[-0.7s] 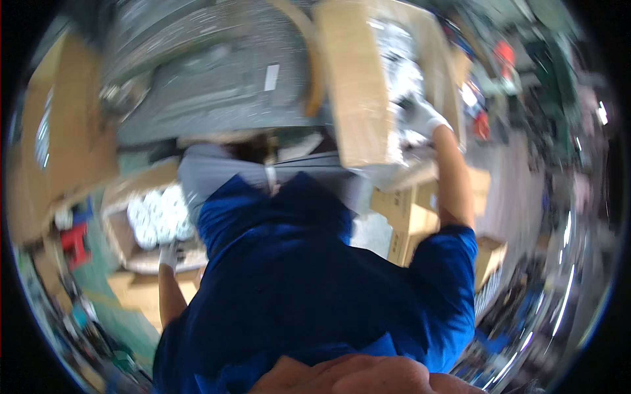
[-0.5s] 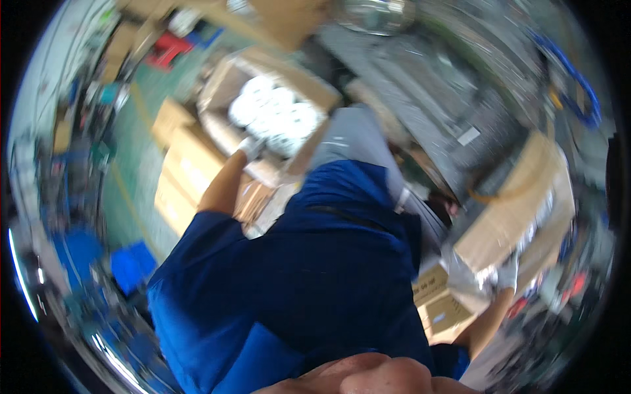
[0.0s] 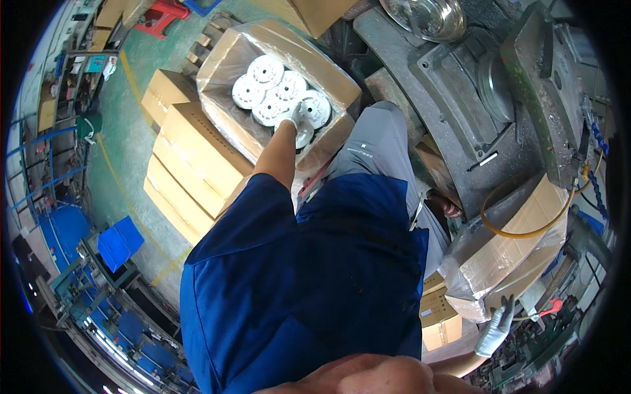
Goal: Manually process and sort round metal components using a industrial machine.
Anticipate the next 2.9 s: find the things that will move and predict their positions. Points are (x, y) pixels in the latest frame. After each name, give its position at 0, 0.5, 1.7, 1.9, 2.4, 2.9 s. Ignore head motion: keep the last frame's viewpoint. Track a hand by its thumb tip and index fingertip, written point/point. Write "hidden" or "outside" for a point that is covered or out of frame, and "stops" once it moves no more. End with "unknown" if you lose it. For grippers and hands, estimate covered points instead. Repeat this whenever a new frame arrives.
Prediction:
round silver metal disc: (295, 130) (300, 105) (542, 53) stops
left hand: (299, 103)/(305, 112) (284, 103)/(288, 99) (553, 47)/(529, 4) (553, 46)/(523, 0) (557, 54)/(522, 6) (555, 54)/(519, 9)
right hand: (501, 311)/(512, 299) (485, 275)/(495, 260) (459, 237)/(479, 220) (452, 240)/(470, 228) (450, 230)/(468, 218) (448, 230)/(466, 218)

